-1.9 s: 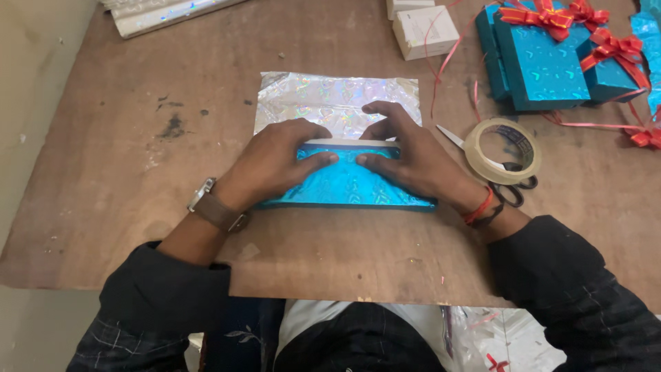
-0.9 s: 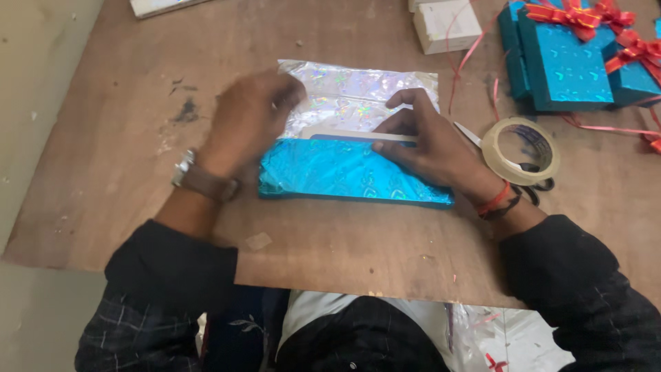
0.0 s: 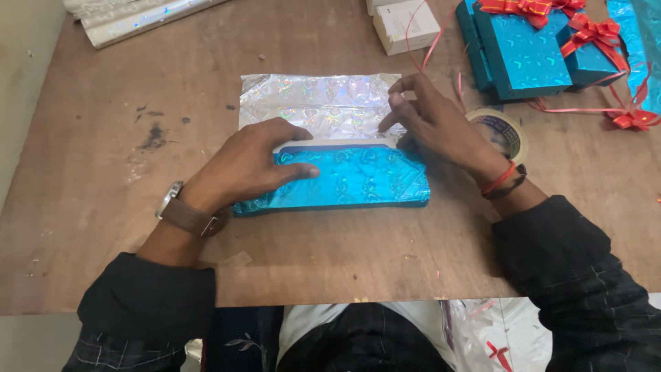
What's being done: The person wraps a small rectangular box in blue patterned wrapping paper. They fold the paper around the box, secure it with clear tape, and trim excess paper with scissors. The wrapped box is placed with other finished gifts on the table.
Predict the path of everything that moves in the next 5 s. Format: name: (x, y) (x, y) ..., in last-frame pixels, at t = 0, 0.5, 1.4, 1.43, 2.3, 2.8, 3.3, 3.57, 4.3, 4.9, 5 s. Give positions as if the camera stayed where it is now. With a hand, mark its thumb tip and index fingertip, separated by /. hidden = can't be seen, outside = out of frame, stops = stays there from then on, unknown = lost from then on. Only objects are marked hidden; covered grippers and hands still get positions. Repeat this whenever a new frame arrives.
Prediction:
left hand: (314, 175)/(307, 140) (314, 172)/(306, 139) (292, 151)/(286, 113) (300, 162)/(293, 122) (307, 158)/(299, 146) stops
right hand: (393, 101)/(393, 96) (395, 103)/(394, 98) (350, 165)/(361, 109) (350, 165)/(361, 109) (364, 113)/(362, 119) (337, 149)/(337, 142) (331, 151)/(334, 143) (332, 151)/(336, 142) (327, 159)/(330, 102) (334, 152)/(332, 118) (331, 147)/(328, 130)

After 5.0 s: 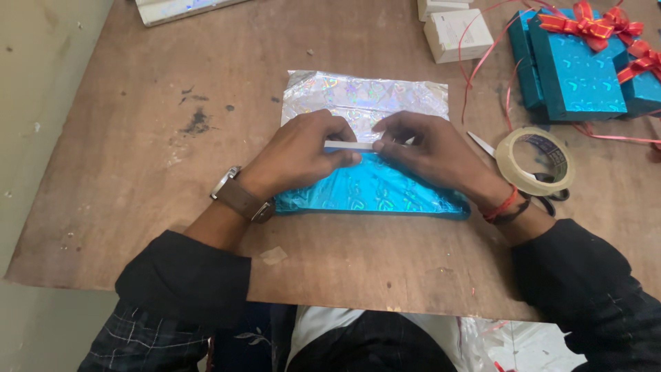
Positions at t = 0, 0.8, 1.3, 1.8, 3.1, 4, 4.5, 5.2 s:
left hand: (356, 159)/(348, 146) (357, 163)/(350, 146) (355, 161)/(347, 146) (356, 163)/(347, 148) (357, 167)/(346, 142) (358, 198)/(346, 185) (342, 229)/(338, 215) (351, 206)/(358, 188)
right hand: (378, 150)/(376, 132) (378, 146)/(390, 120) (379, 159)/(394, 135) (375, 158)/(378, 142) (365, 87)/(368, 78) (392, 141)/(386, 131) (390, 215)/(374, 199) (394, 223)/(379, 195)

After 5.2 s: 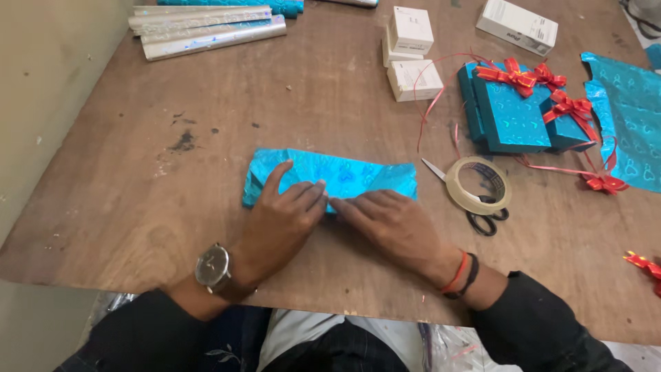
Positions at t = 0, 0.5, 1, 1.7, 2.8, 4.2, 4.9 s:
box in blue patterned wrapping paper: (332, 182) (334, 182) (335, 180) (336, 180) (338, 181) (327, 177) (317, 167)
left hand: (315, 212)/(322, 196) (316, 208)/(324, 191) (314, 205)/(323, 188) (284, 206)/(285, 191) (322, 212)/(331, 184) (337, 199)/(336, 165) (296, 173)/(291, 130)
right hand: (352, 229)/(339, 202) (415, 169)/(403, 142) (405, 208)/(401, 153) (353, 213)/(340, 197) (349, 215)/(342, 199) (356, 171)/(349, 161) (363, 174)/(351, 144)

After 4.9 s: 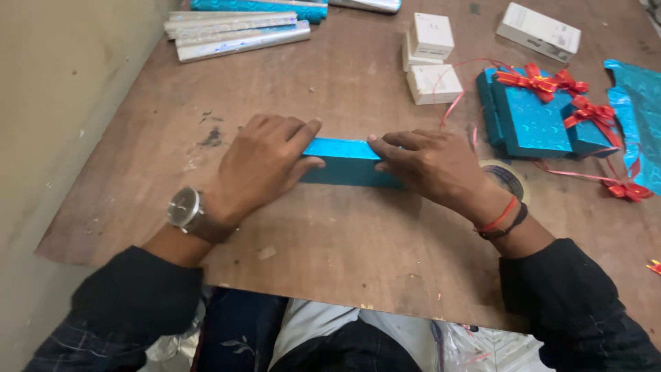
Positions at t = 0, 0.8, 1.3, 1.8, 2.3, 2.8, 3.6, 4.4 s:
box in blue patterned wrapping paper: (339, 161) (342, 162) (352, 162) (352, 161) (350, 160) (342, 157) (347, 155) (351, 159)
roll of clear tape: (498, 183) (498, 183) (498, 183) (498, 183) (492, 176) (455, 160) (412, 175) (384, 206)
left hand: (318, 166)/(316, 125) (386, 189)/(380, 134) (386, 185)/(379, 137) (384, 183)/(381, 138) (380, 181)/(378, 146) (384, 182)/(377, 142) (367, 172)/(374, 156) (372, 171)/(371, 155)
right hand: (383, 170)/(372, 141) (385, 170)/(380, 148) (459, 149)/(451, 127) (472, 148)/(462, 128) (474, 201)/(487, 188) (423, 202)/(441, 191) (382, 216)/(393, 198) (486, 214)/(489, 201)

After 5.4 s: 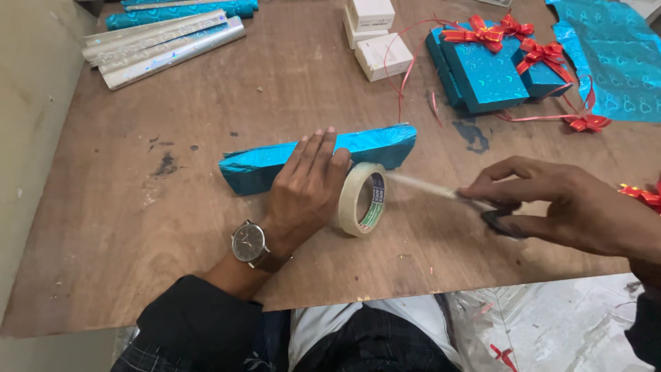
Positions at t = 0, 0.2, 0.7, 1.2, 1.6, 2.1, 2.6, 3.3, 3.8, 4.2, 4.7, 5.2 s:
roll of clear tape: (362, 199) (363, 199) (361, 202) (363, 199) (365, 196) (365, 196) (365, 196) (473, 166) stops
black-handled scissors: (470, 200) (449, 199) (429, 184) (436, 184) (445, 189) (487, 183) (480, 175) stops
small piece of clear tape: hidden hidden hidden hidden (354, 166) hidden hidden (351, 173) (364, 197) (373, 197) (377, 201) (378, 199)
left hand: (345, 165)/(339, 149) (345, 165)/(339, 149) (342, 167)/(341, 147) (341, 168)/(341, 150) (343, 165)/(339, 150) (346, 163)/(338, 150) (349, 163)/(340, 148) (356, 173)/(338, 143) (366, 189)/(339, 142) (369, 194)/(339, 143) (373, 200)/(339, 146) (372, 198)/(338, 148)
right hand: (497, 229)/(467, 194) (482, 232)/(449, 193) (457, 215)/(429, 178) (459, 213)/(430, 186) (472, 217)/(442, 183) (495, 206)/(489, 187) (420, 233)/(406, 193) (482, 208)/(474, 184) (375, 205)/(379, 181) (381, 201)/(382, 193) (389, 208)/(392, 196) (389, 207)/(391, 190)

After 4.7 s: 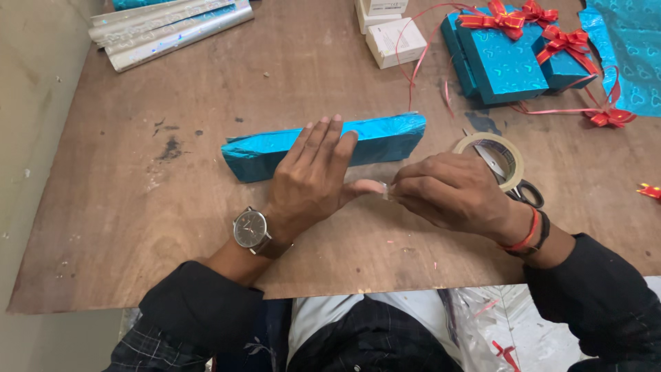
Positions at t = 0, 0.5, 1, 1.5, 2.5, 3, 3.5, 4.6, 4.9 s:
small piece of clear tape: (386, 191) (387, 189) (391, 110) (346, 124) hidden hidden hidden hidden hidden
left hand: (381, 190)/(349, 132) (381, 188)/(348, 134) (346, 158)/(346, 136) (342, 149)/(340, 124) (339, 145)/(335, 115) (340, 145)/(336, 115) (337, 148)/(338, 119) (352, 155)/(349, 129) (344, 153)/(354, 120)
right hand: (398, 199)/(401, 187) (398, 198)/(401, 180) (400, 111)/(403, 102) (356, 127)/(353, 118) (358, 160)/(346, 135) (350, 174)/(341, 131) (352, 159)/(349, 119) (372, 183)/(377, 176) (375, 179)/(379, 172)

